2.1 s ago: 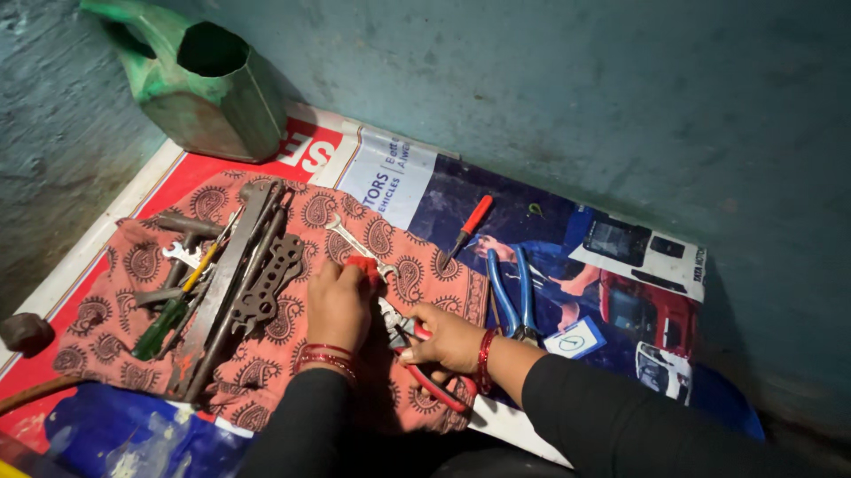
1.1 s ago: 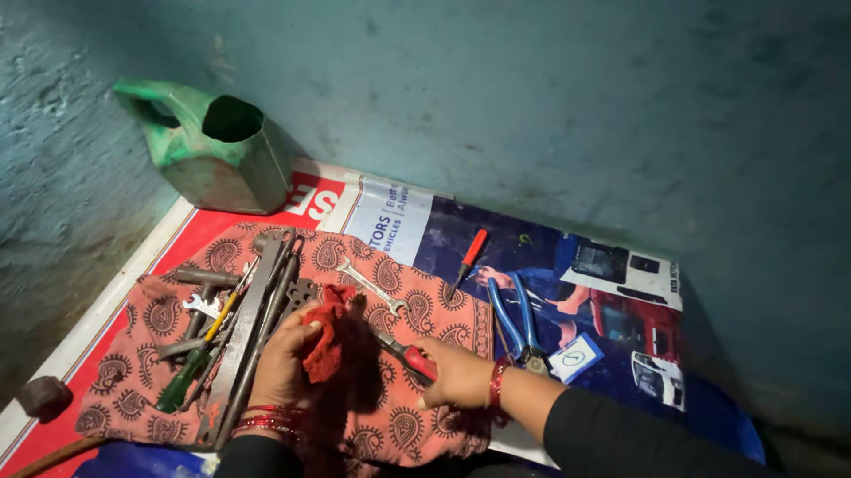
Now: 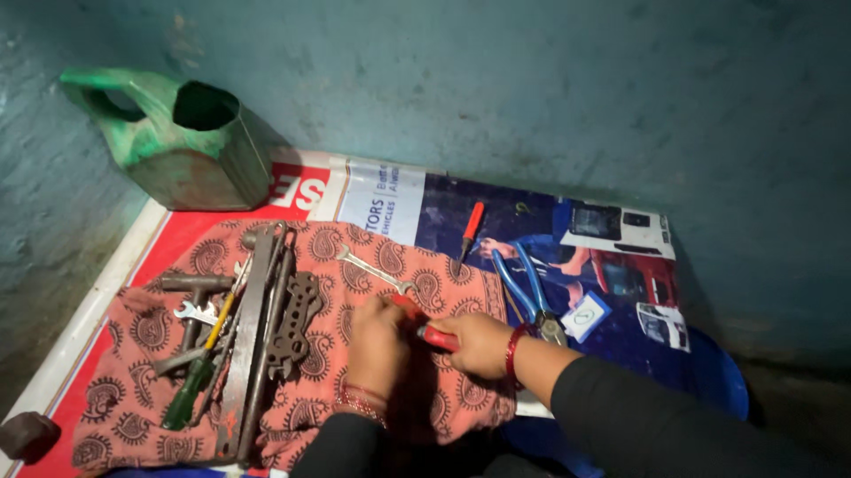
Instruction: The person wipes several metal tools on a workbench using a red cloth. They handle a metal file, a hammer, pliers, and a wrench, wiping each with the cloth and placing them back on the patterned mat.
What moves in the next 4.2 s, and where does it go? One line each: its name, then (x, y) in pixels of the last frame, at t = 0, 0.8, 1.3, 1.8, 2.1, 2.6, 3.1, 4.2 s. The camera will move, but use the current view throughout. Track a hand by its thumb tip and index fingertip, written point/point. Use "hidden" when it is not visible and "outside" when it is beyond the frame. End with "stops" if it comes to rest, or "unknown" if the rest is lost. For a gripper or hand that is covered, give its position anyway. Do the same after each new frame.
red-handled pliers: (436, 337) (417, 358) (425, 368) (440, 349) (440, 348) (451, 349) (466, 316) (431, 348)
red cloth: (404, 308) (382, 315) (381, 314) (412, 322) (382, 305) (396, 318) (432, 363) (397, 328)
left hand: (405, 320)/(413, 316) (382, 324)/(387, 318) (374, 323)/(380, 314) (399, 337)/(410, 303) (389, 328)/(394, 310) (395, 325)/(387, 307) (421, 353)/(407, 331) (392, 331)/(396, 318)
right hand: (454, 360)/(425, 331) (437, 379)/(428, 330) (438, 389)/(428, 332) (469, 378)/(467, 332) (470, 386)/(464, 338) (476, 390)/(476, 336) (484, 361)/(501, 312) (450, 373)/(452, 356)

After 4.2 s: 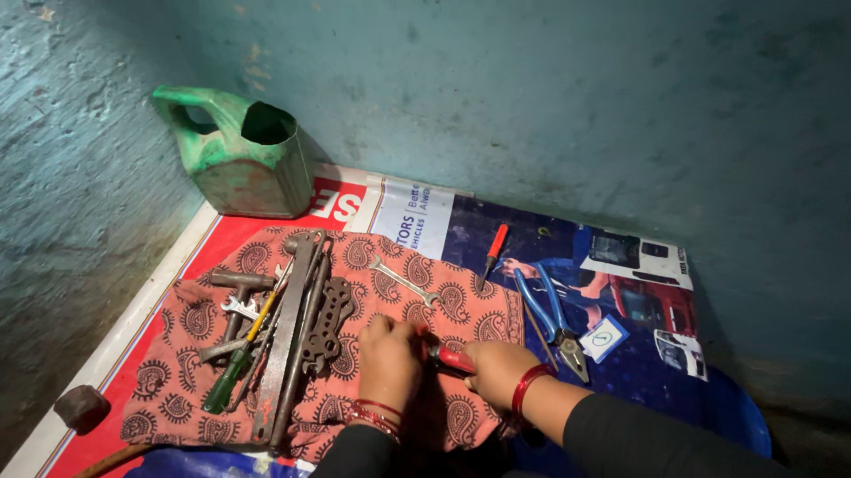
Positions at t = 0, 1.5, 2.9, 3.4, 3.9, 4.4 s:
red-handled pliers: (451, 360) (449, 361) (449, 362) (444, 333) (436, 310) (447, 287)
red cloth: (420, 337) (389, 343) (380, 326) (384, 316) (384, 301) (441, 313)
left hand: (416, 340)/(420, 328) (387, 340)/(391, 322) (390, 342)/(391, 327) (382, 290)/(393, 285) (330, 276)/(373, 282) (439, 298)/(426, 284)
right hand: (469, 384)/(471, 369) (464, 383)/(468, 371) (464, 383)/(469, 370) (440, 358)/(453, 342) (427, 328)/(418, 309) (448, 279)/(424, 277)

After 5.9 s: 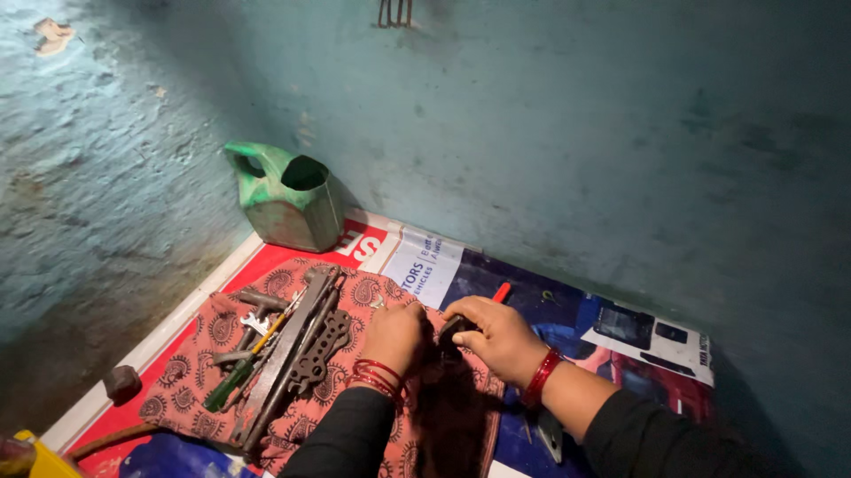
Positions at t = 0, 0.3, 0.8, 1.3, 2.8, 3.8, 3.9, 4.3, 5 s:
red-handled pliers: (448, 337) (459, 326) (442, 341) (431, 351) (410, 362) (403, 359) (397, 363) (393, 333) (391, 350)
red cloth: (428, 348) (451, 339) (412, 329) (416, 363) (383, 376) (404, 347) (394, 350) (390, 361) (392, 361)
left hand: (419, 319)/(415, 315) (440, 328)/(440, 306) (403, 325)/(397, 299) (410, 362)/(411, 340) (376, 377)/(376, 343) (395, 335)/(401, 328) (385, 333)/(391, 327) (386, 351)/(390, 319) (385, 358)/(387, 340)
right hand: (458, 338)/(446, 319) (462, 329)/(448, 307) (450, 325)/(436, 312) (435, 331)/(439, 321) (405, 338)/(420, 338) (395, 338)/(412, 334) (386, 342)/(410, 336) (386, 336)/(394, 324) (391, 330)/(404, 319)

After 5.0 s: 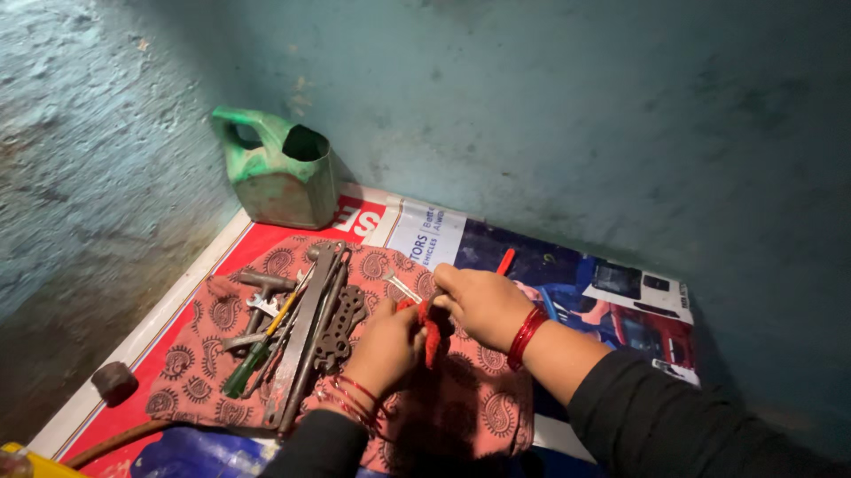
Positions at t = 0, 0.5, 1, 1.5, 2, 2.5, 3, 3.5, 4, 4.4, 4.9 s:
red-handled pliers: (439, 319) (438, 329) (436, 336) (439, 327) (446, 336) (446, 335) (445, 304) (435, 317) (424, 328) (422, 326) (422, 318)
red cloth: (427, 332) (403, 315) (422, 353) (441, 376) (440, 390) (431, 339) (428, 290) (426, 346) (412, 350) (417, 335) (417, 335)
left hand: (420, 330)/(419, 313) (389, 301)/(395, 278) (414, 305)/(411, 302) (434, 346)/(429, 320) (418, 347)/(419, 337) (427, 337)/(428, 317) (426, 303)/(421, 282) (412, 353)/(421, 318) (405, 359)/(410, 321) (406, 334)/(406, 307) (410, 333)/(403, 302)
right hand: (437, 299)/(449, 288) (436, 305)/(449, 289) (432, 322)/(440, 308) (454, 302)/(467, 288) (464, 303)/(476, 293) (461, 317)/(451, 298) (451, 314)/(440, 290) (442, 308)/(437, 292) (430, 311)/(436, 295) (415, 314)/(433, 302) (410, 299)/(433, 290)

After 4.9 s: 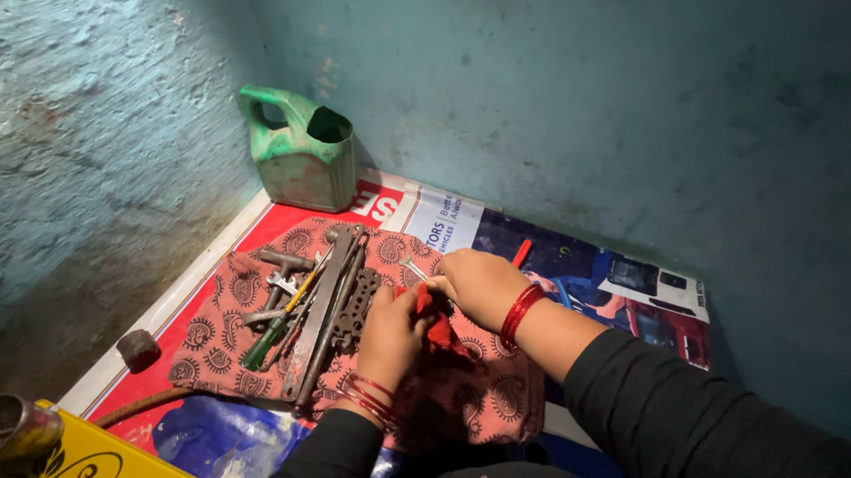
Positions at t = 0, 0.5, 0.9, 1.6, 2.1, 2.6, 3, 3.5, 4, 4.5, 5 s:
red-handled pliers: (440, 304) (433, 307) (441, 308) (431, 299) (432, 306) (473, 326) (465, 341) (466, 337) (459, 334) (466, 348) (471, 350)
red cloth: (433, 321) (407, 279) (425, 305) (422, 295) (425, 343) (428, 328) (435, 346) (415, 356) (400, 310) (441, 327) (435, 337)
left hand: (426, 319)/(420, 288) (413, 301)/(411, 268) (421, 314)/(427, 287) (414, 288)/(416, 277) (419, 336)/(412, 299) (427, 338)/(415, 316) (433, 364)/(448, 339) (453, 362)/(463, 337) (424, 335)/(430, 324) (442, 333)/(438, 306) (436, 335)/(430, 314)
right hand: (429, 284)/(451, 277) (429, 285)/(447, 281) (429, 291)/(447, 284) (433, 303)/(443, 291) (446, 295)/(461, 283) (497, 339)/(499, 310) (498, 364)/(499, 341) (494, 364)/(479, 352) (486, 353)/(478, 355) (495, 371)/(487, 351) (501, 373)/(494, 349)

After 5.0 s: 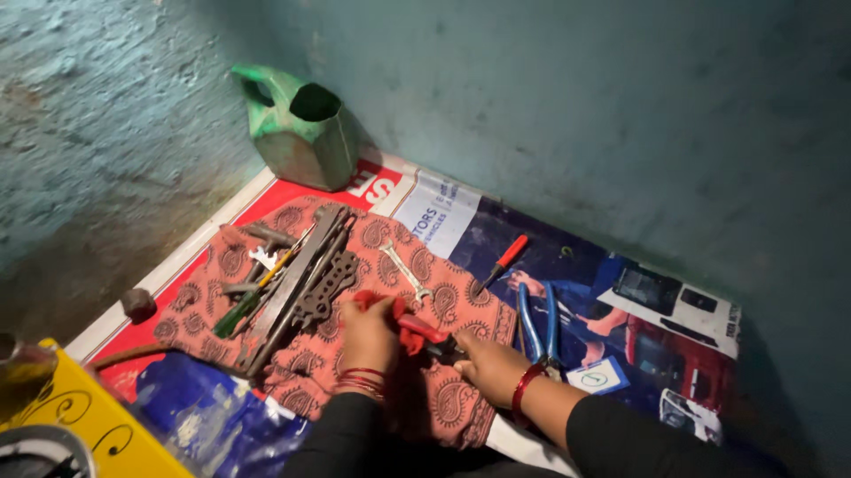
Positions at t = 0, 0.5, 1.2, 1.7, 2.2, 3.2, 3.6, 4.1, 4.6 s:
red-handled pliers: (429, 337) (442, 293) (417, 287) (408, 260) (405, 250) (433, 292) (431, 287) (418, 273) (419, 281)
red cloth: (392, 319) (406, 312) (344, 241) (396, 265) (296, 199) (402, 295) (373, 266) (372, 237) (388, 247)
left hand: (393, 317)/(391, 295) (378, 294)/(382, 278) (329, 236)/(336, 240) (387, 250)/(392, 238) (291, 179)/(302, 177) (413, 322)/(400, 289) (388, 279)/(376, 254) (395, 259)/(387, 217) (400, 254)/(399, 230)
right hand: (456, 366)/(456, 340) (460, 332)/(454, 331) (440, 326)/(446, 328) (429, 325)/(441, 305) (423, 305)/(437, 290) (435, 325)/(440, 283) (425, 315)/(428, 306) (413, 296)/(397, 266) (418, 303)/(409, 286)

